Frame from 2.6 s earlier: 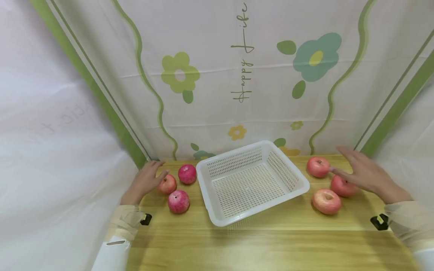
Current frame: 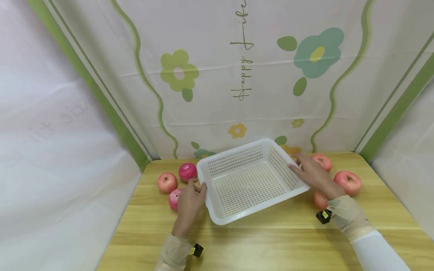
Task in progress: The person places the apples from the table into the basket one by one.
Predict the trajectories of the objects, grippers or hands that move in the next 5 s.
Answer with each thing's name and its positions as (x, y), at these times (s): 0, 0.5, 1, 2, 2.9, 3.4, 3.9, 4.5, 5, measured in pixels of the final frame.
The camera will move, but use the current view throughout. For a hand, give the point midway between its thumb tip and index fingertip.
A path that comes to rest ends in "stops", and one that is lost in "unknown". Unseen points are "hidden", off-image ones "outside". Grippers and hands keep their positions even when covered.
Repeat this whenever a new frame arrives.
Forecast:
left hand: (200, 183) (205, 187) (203, 184) (203, 176) stops
right hand: (291, 160) (291, 160) (291, 161) (294, 168) (298, 177) (299, 177) (298, 177) (305, 175) (311, 179)

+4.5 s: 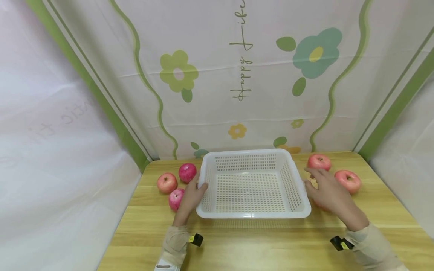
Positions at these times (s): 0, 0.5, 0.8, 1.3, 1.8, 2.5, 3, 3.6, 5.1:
pink-yellow apple: (328, 200) (328, 200) (328, 200) (328, 200) (328, 200) (326, 199) (326, 198) (327, 197) (318, 177)
right hand: (307, 177) (312, 181) (317, 183) (319, 189) (319, 194) (321, 198) (320, 197) (322, 195) (313, 177)

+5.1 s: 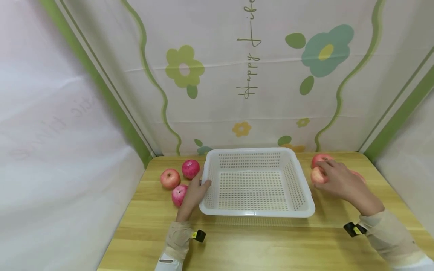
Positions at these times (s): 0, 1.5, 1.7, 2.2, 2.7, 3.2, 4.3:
pink-yellow apple: (323, 177) (313, 164) (311, 164) (304, 160) (296, 159) (288, 158) (269, 158)
right hand: (318, 176) (307, 162) (305, 162) (299, 160) (289, 158) (281, 156) (263, 157)

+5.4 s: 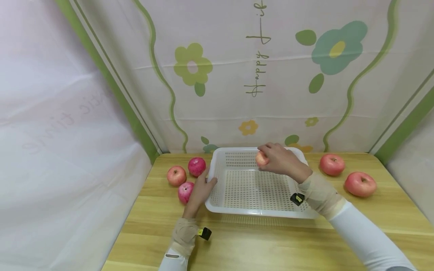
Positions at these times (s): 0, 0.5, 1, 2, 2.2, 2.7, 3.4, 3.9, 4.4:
pink-yellow apple: (267, 159) (259, 160) (255, 160) (245, 163) (243, 165) (239, 166) (235, 168) (234, 170) (234, 172)
right hand: (259, 159) (252, 161) (248, 160) (238, 164) (237, 166) (232, 166) (229, 169) (229, 171) (227, 171)

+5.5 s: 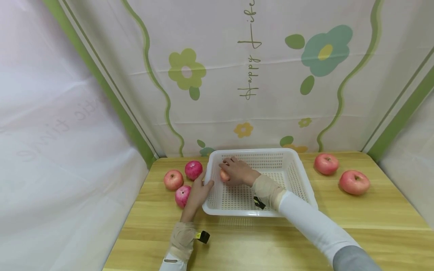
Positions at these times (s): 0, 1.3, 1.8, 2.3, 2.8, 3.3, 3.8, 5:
right hand: (222, 175) (232, 174) (240, 173) (248, 171) (256, 170) (265, 170) (275, 171) (297, 170)

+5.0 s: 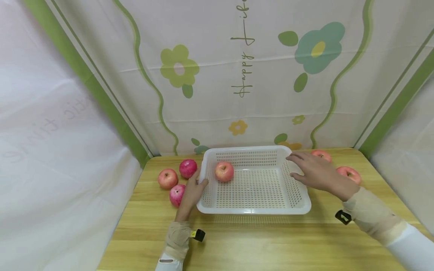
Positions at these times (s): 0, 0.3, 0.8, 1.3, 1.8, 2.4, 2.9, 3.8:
right hand: (291, 167) (296, 167) (310, 167) (323, 167) (338, 170) (344, 172) stops

